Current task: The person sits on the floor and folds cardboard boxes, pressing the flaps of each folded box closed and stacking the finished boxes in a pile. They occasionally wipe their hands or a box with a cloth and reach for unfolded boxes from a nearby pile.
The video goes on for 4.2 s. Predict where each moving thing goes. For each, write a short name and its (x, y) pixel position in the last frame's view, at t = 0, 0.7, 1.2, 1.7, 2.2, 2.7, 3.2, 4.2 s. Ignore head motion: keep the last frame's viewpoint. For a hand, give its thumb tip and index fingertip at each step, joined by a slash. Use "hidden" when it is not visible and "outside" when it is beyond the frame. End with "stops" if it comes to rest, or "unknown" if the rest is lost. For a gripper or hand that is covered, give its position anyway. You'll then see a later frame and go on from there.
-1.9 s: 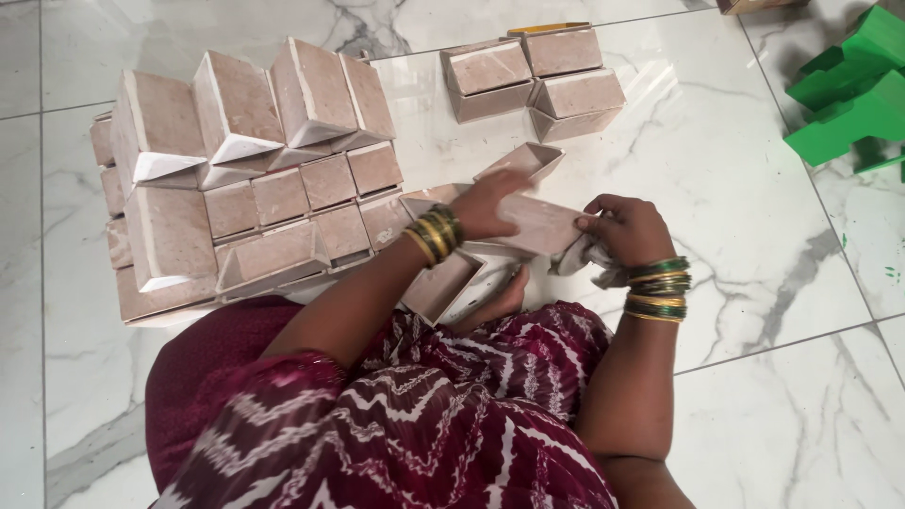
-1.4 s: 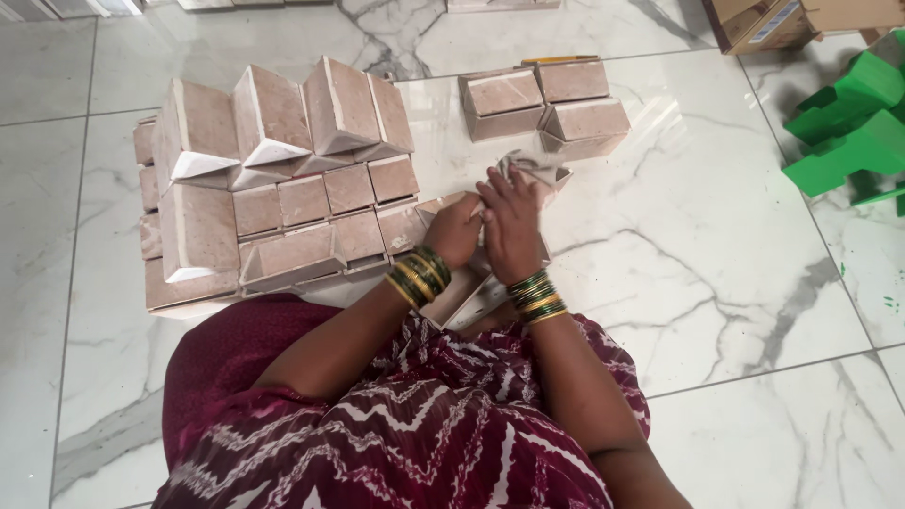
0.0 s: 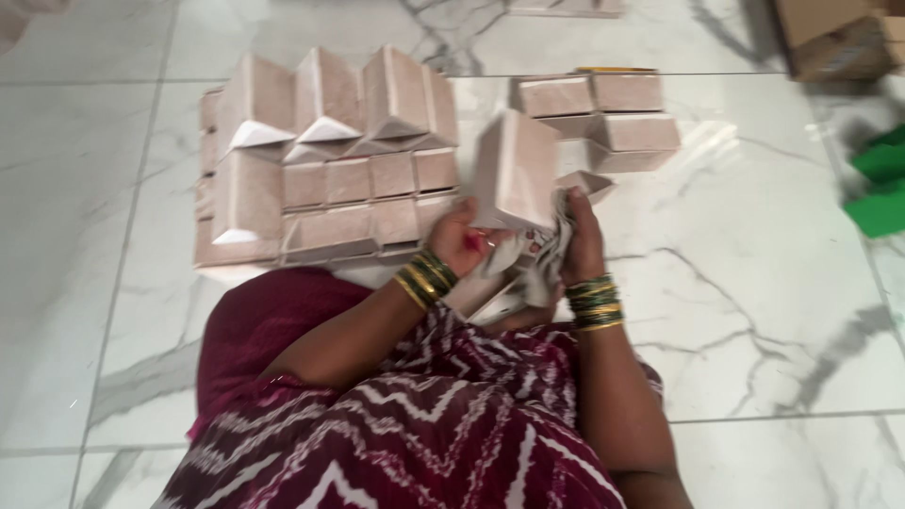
grey wiping cloth: (537, 257) (581, 259) (555, 261) (521, 288) (488, 313) (481, 335) stops
beige triangular box: (516, 173) (619, 191) (575, 190) (561, 206) (408, 217) (336, 177) stops
left hand: (472, 201)/(488, 199) (407, 263)/(422, 266) (495, 304)/(505, 298) (497, 277)/(478, 241) (408, 252)/(376, 219) (355, 193)/(314, 191) (355, 191)/(317, 188) (380, 226)/(328, 170)
right hand: (570, 199)/(550, 194) (627, 195)/(609, 188) (583, 200)/(577, 187) (562, 217)/(559, 206) (504, 292)/(504, 277) (467, 345)/(475, 341) (469, 344)/(478, 334) (466, 343)/(474, 334)

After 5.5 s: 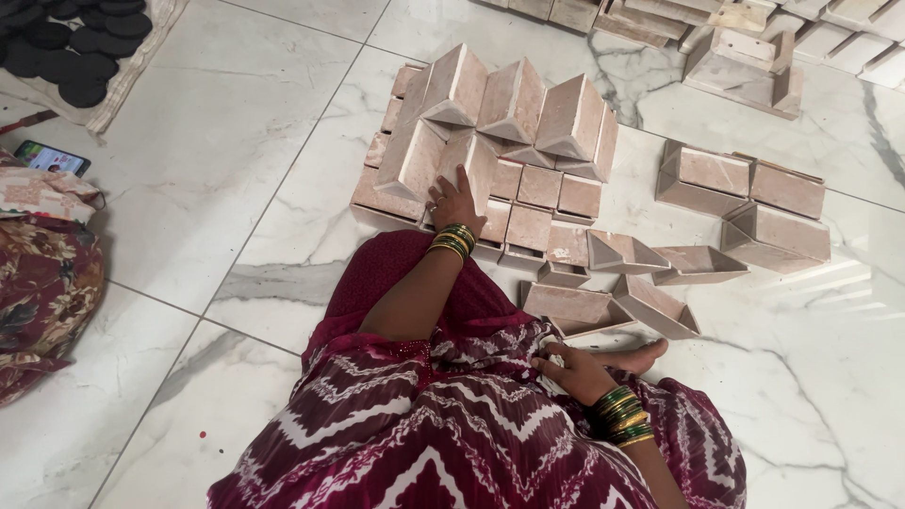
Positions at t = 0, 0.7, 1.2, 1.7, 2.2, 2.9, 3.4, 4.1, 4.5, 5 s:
grey wiping cloth: (546, 355) (551, 363) (551, 359) (551, 358) (562, 352) (616, 343) (617, 301) (606, 343) (601, 341) (595, 341)
beige triangular box: (573, 307) (573, 307) (573, 307) (573, 307) (573, 307) (565, 306) (566, 327) (527, 194) stops
left hand: (484, 220)/(457, 163) (445, 169)/(416, 144) (423, 177)/(393, 150) (423, 180)/(391, 150) (439, 175)/(413, 136) (538, 298)/(546, 290) (546, 310)/(559, 308) (499, 201)/(507, 193) (518, 228)/(498, 187) (508, 232)/(493, 198)
right hand: (536, 363)/(541, 360) (537, 365)/(542, 362) (539, 366)/(544, 361) (536, 365)/(540, 361) (568, 341)/(570, 341) (650, 315)/(660, 312) (603, 301)/(612, 290) (639, 307)/(631, 305) (624, 309)/(617, 305) (609, 309)/(600, 309)

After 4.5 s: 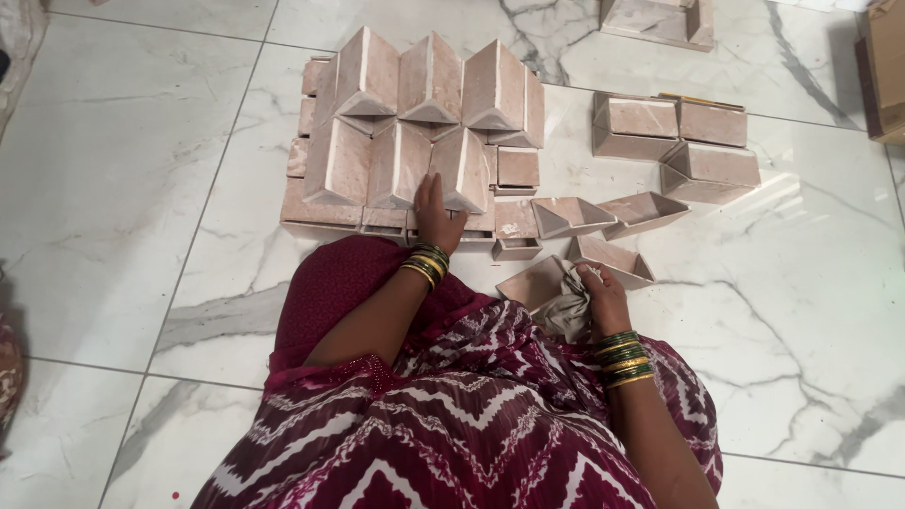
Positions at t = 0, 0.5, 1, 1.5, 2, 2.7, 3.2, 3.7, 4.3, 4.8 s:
grey wiping cloth: (567, 304) (561, 305) (566, 300) (538, 310) (544, 288) (546, 275) (582, 292) (612, 294) (568, 290) (558, 293)
beige triangular box: (532, 283) (532, 283) (532, 283) (532, 283) (527, 286) (530, 278) (538, 285) (561, 290) (515, 173) (512, 175)
left hand: (466, 209)/(437, 171) (458, 214)/(436, 182) (475, 219)/(477, 192) (476, 216)/(475, 190) (529, 294)/(531, 266) (517, 269)/(527, 266) (520, 289)/(524, 264) (527, 296)/(523, 280) (489, 187)/(511, 199) (491, 184)/(514, 199)
right hand: (583, 268)/(575, 266) (568, 272)/(560, 273) (567, 289)/(569, 280) (536, 326)/(528, 299) (536, 291)/(544, 285) (556, 272)/(563, 244) (606, 264)/(596, 259) (630, 262)/(625, 270) (585, 258)/(573, 266) (564, 267)/(555, 278)

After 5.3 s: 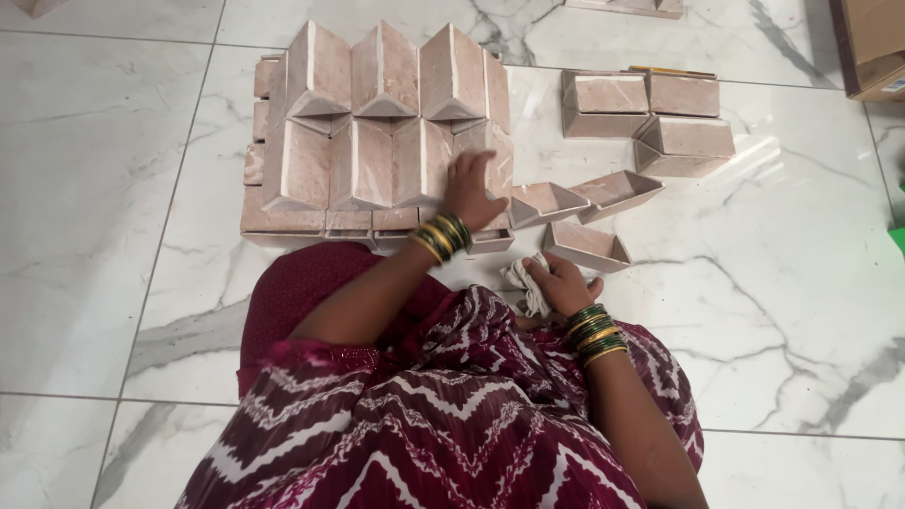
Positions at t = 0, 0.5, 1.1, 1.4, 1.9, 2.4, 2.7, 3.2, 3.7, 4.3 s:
grey wiping cloth: (527, 286) (519, 287) (515, 288) (525, 248) (540, 252) (548, 241) (538, 262) (533, 309) (506, 283) (481, 304)
beige triangular box: (546, 204) (546, 204) (546, 204) (545, 200) (560, 211) (559, 195) (545, 212) (500, 272) (506, 294) (505, 287)
left hand: (504, 205)/(493, 154) (466, 203)/(510, 141) (469, 202)/(487, 141) (469, 201)/(488, 141) (471, 206)/(486, 146) (470, 236)/(483, 184) (459, 271)/(472, 258) (487, 274)/(497, 255) (491, 279)/(506, 269) (464, 251)/(492, 266)
right hand: (527, 262)/(525, 269) (514, 266)/(515, 273) (515, 265)/(522, 267) (530, 231)/(540, 208) (545, 225)/(551, 214) (553, 214)/(563, 203) (536, 241)/(549, 229) (536, 287)/(537, 280) (520, 295)/(518, 277) (493, 327)/(473, 301)

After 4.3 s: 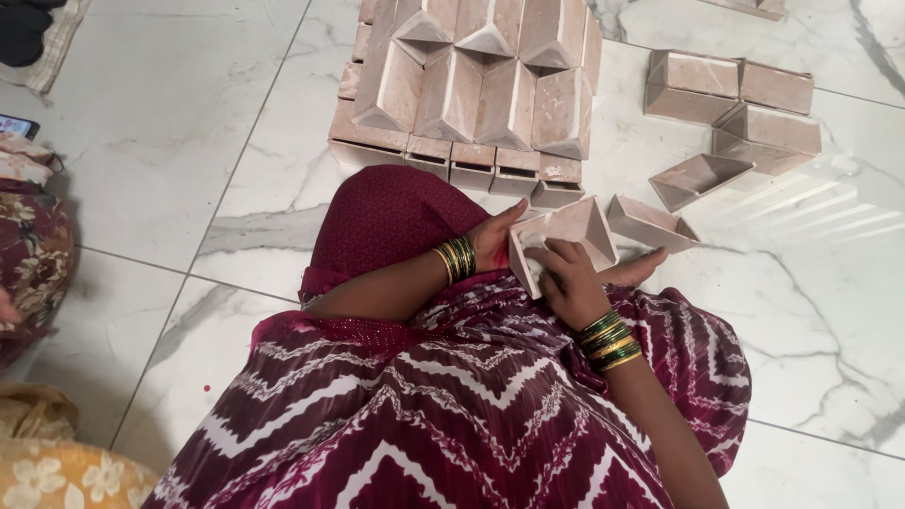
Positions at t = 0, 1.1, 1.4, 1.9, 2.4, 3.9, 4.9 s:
grey wiping cloth: (537, 254) (619, 261) (614, 261) (596, 268) (588, 274) (585, 281) (583, 281)
beige triangular box: (563, 243) (517, 174) (468, 93) (403, 58) (418, 70) stops
left hand: (524, 207)/(546, 230) (479, 174)/(530, 173) (459, 135)/(455, 112) (398, 71)/(379, 45) (419, 80)/(400, 55) (417, 78)/(397, 56) (426, 89)/(398, 53)
right hand: (545, 279)/(530, 250) (643, 233)/(623, 234) (635, 235)/(620, 232) (616, 249)/(602, 241) (612, 246)/(592, 250) (605, 251)/(588, 256) (603, 253)/(587, 259)

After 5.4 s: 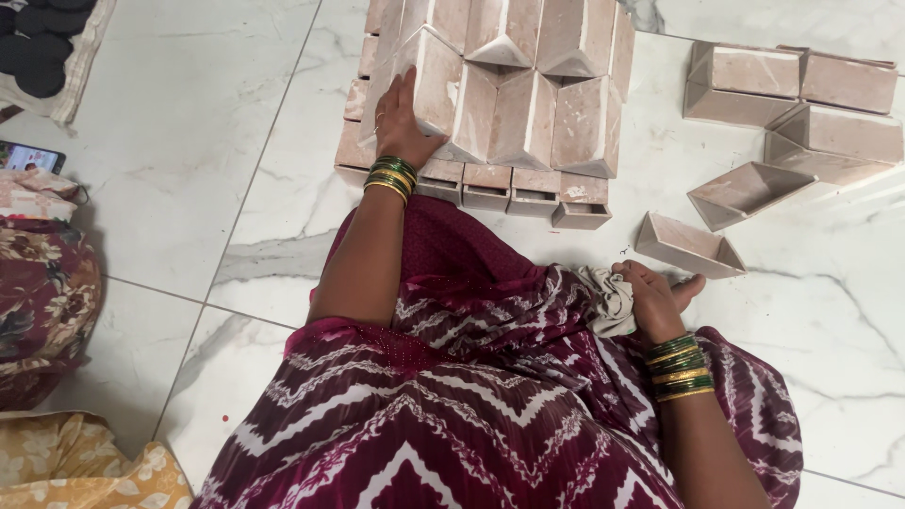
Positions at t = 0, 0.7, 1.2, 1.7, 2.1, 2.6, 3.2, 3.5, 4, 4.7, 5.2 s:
grey wiping cloth: (608, 298) (603, 298) (603, 295) (610, 287) (582, 286) (695, 214) (673, 226) (662, 232) (643, 242) (683, 278) (686, 277)
beige triangular box: (689, 245) (689, 245) (689, 245) (689, 245) (689, 245) (672, 245) (697, 220) (614, 278) (603, 286) (607, 264) (617, 251)
left hand: (444, 143)/(410, 65) (426, 135)/(418, 64) (430, 138)/(417, 62) (444, 141)/(432, 66) (565, 280)/(576, 278) (579, 252)/(599, 259) (598, 239)/(617, 255) (593, 227)/(617, 245) (594, 254)/(610, 258) (575, 235)/(597, 244) (569, 213)/(602, 229)
right hand: (628, 270)/(610, 275) (622, 265)/(603, 270) (621, 265)/(603, 270) (639, 259)/(621, 260) (619, 275)/(603, 261) (678, 241)/(692, 211) (669, 251)/(692, 232) (609, 323)/(590, 285) (632, 270)/(640, 257) (702, 269)/(697, 258) (693, 248)/(695, 247)

